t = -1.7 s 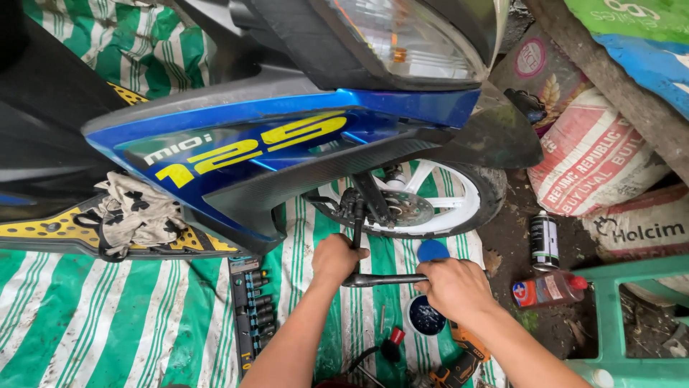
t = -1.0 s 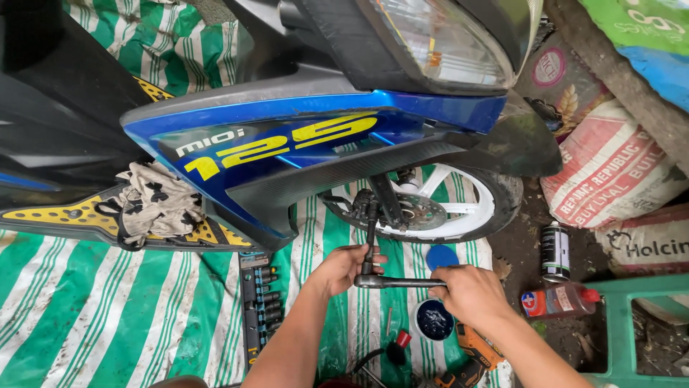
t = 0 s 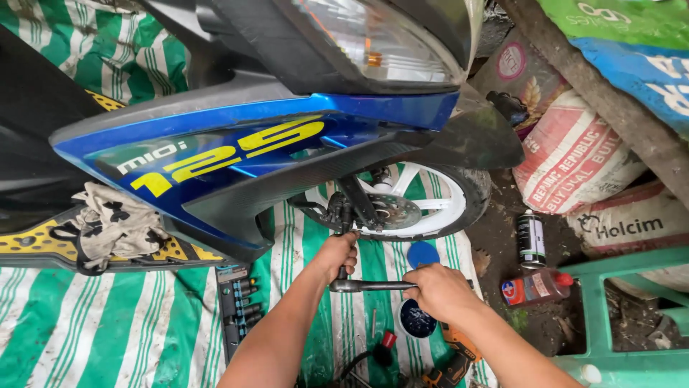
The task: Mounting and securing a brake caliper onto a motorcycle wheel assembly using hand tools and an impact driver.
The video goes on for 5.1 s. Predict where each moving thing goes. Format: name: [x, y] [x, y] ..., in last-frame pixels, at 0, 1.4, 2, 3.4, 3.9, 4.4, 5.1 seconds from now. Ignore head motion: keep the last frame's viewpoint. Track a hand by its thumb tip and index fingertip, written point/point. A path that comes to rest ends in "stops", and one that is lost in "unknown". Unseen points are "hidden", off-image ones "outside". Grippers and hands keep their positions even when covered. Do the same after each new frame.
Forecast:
left hand: [357, 234]/[356, 240] [359, 229]/[344, 242] [353, 260]/[355, 259] [350, 263]/[346, 260] [347, 247]/[350, 263] [351, 249]/[352, 260] [356, 251]/[354, 258]
right hand: [406, 293]/[409, 287] [408, 288]/[410, 289] [411, 286]/[422, 293] [411, 289]/[422, 287] [401, 292]/[411, 292] [409, 290]/[409, 269] [420, 284]/[416, 274]

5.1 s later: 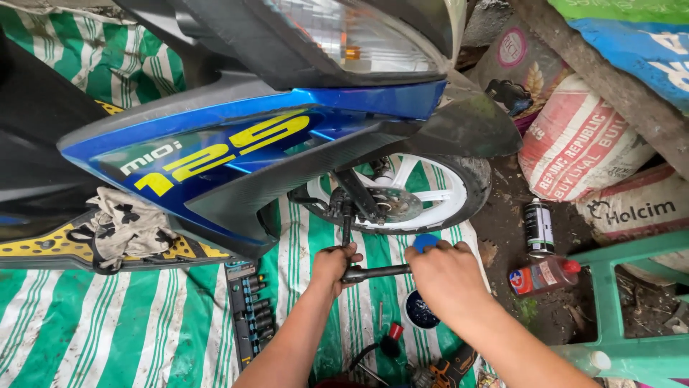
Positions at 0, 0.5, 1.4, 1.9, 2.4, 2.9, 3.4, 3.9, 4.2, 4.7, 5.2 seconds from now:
left hand: [356, 243]/[355, 251] [349, 248]/[352, 246] [351, 240]/[353, 244] [349, 234]/[357, 246] [338, 230]/[350, 245] [341, 232]/[352, 248] [345, 236]/[361, 245] [356, 240]/[359, 255] stops
right hand: [420, 273]/[416, 263] [419, 284]/[427, 272] [435, 286]/[431, 266] [443, 285]/[440, 265] [434, 280]/[437, 249] [431, 280]/[436, 262] [428, 289]/[428, 276] [429, 288]/[431, 286] [420, 291]/[425, 291] [415, 291]/[424, 293] [412, 295]/[421, 294]

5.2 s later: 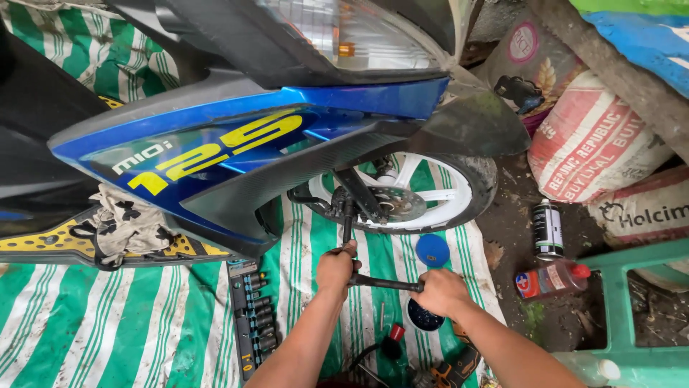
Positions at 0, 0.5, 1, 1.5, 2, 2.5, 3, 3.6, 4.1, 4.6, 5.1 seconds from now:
black ratchet wrench with extension and socket: [361, 280] [359, 280] [359, 280] [358, 295] [368, 294] stops
left hand: [355, 244]/[357, 256] [351, 240]/[356, 257] [350, 241]/[359, 244] [349, 257]/[358, 264] [360, 260]/[369, 266] [365, 258]/[374, 262] [365, 253]/[375, 259] [372, 250]/[381, 270] [364, 255]/[371, 275] stops
right hand: [412, 298]/[422, 297] [402, 292]/[421, 299] [420, 294]/[433, 280] [419, 307]/[438, 301] [426, 302]/[438, 297] [430, 302]/[443, 297] [422, 301]/[438, 295] [401, 287]/[418, 272] [416, 300]/[441, 302] stops

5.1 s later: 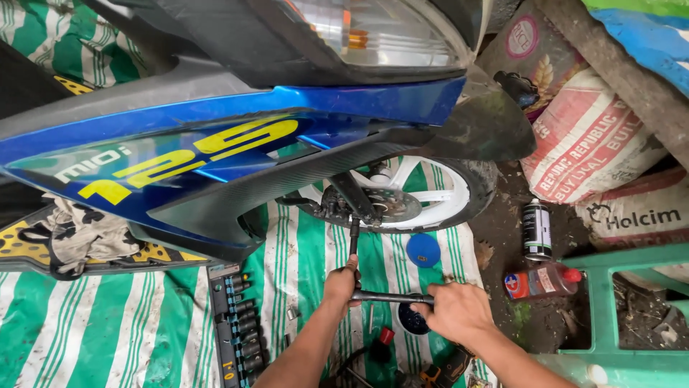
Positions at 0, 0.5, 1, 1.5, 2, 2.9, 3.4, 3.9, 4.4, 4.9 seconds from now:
black ratchet wrench with extension and socket: [362, 295] [364, 296] [361, 294] [362, 295] [364, 295] [365, 294] [355, 307] [349, 285] stops
left hand: [353, 254]/[360, 277] [354, 255]/[361, 278] [356, 255]/[359, 267] [357, 254]/[362, 272] [354, 254]/[361, 277] [356, 253]/[361, 276] [346, 268]/[358, 277] [341, 245]/[349, 256] stops
right hand: [412, 304]/[434, 301] [413, 307]/[435, 308] [408, 306]/[436, 311] [417, 312]/[434, 303] [418, 310]/[435, 301] [414, 310]/[434, 303] [421, 332]/[445, 322] [419, 299]/[437, 297] [417, 300]/[436, 296] [419, 301]/[436, 305]

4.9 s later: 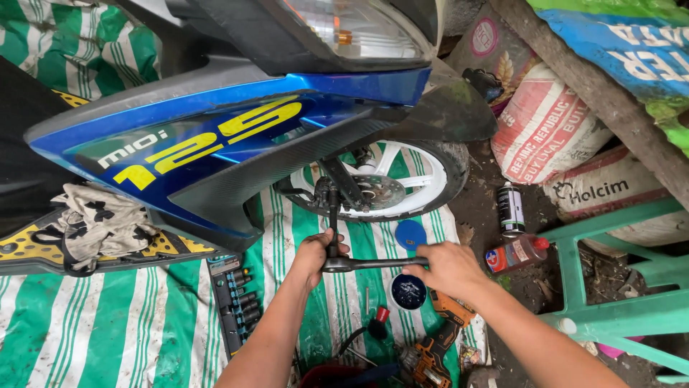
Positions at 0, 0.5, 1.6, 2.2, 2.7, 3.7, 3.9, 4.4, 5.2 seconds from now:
black ratchet wrench with extension and socket: [341, 264] [333, 261] [340, 265] [339, 266] [352, 306] [282, 324] [225, 340] [122, 376] [157, 356]
left hand: [333, 228]/[342, 238] [324, 227]/[338, 237] [332, 225]/[340, 251] [331, 228]/[338, 252] [347, 273]/[349, 279] [258, 295]/[260, 311] [222, 301]/[214, 308] outside [157, 376]/[149, 367]
right hand: [407, 269]/[422, 272] [394, 267]/[410, 256] [411, 269]/[423, 280] [409, 271]/[419, 276] [412, 313]/[422, 307] [429, 313]/[410, 301] [423, 310]/[405, 305] [420, 311]/[405, 306] [332, 244]/[337, 227]

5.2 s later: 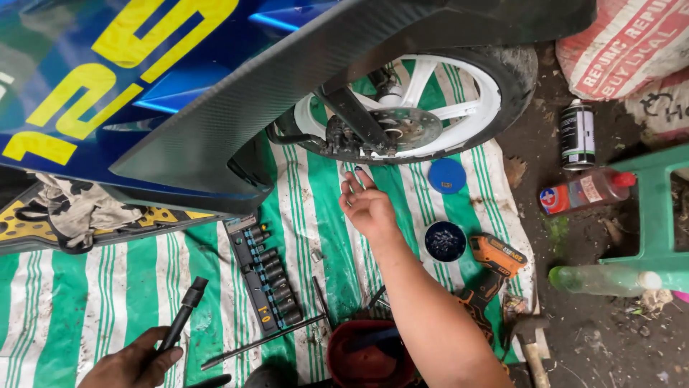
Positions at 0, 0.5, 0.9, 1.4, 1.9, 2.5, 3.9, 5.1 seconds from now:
right hand: [355, 193]/[360, 172] [347, 180]/[352, 162] [340, 176]/[352, 160] [339, 189]/[353, 170] [336, 191]/[357, 159] [340, 190]/[367, 159] [370, 202]/[368, 163] [351, 180]/[358, 163]

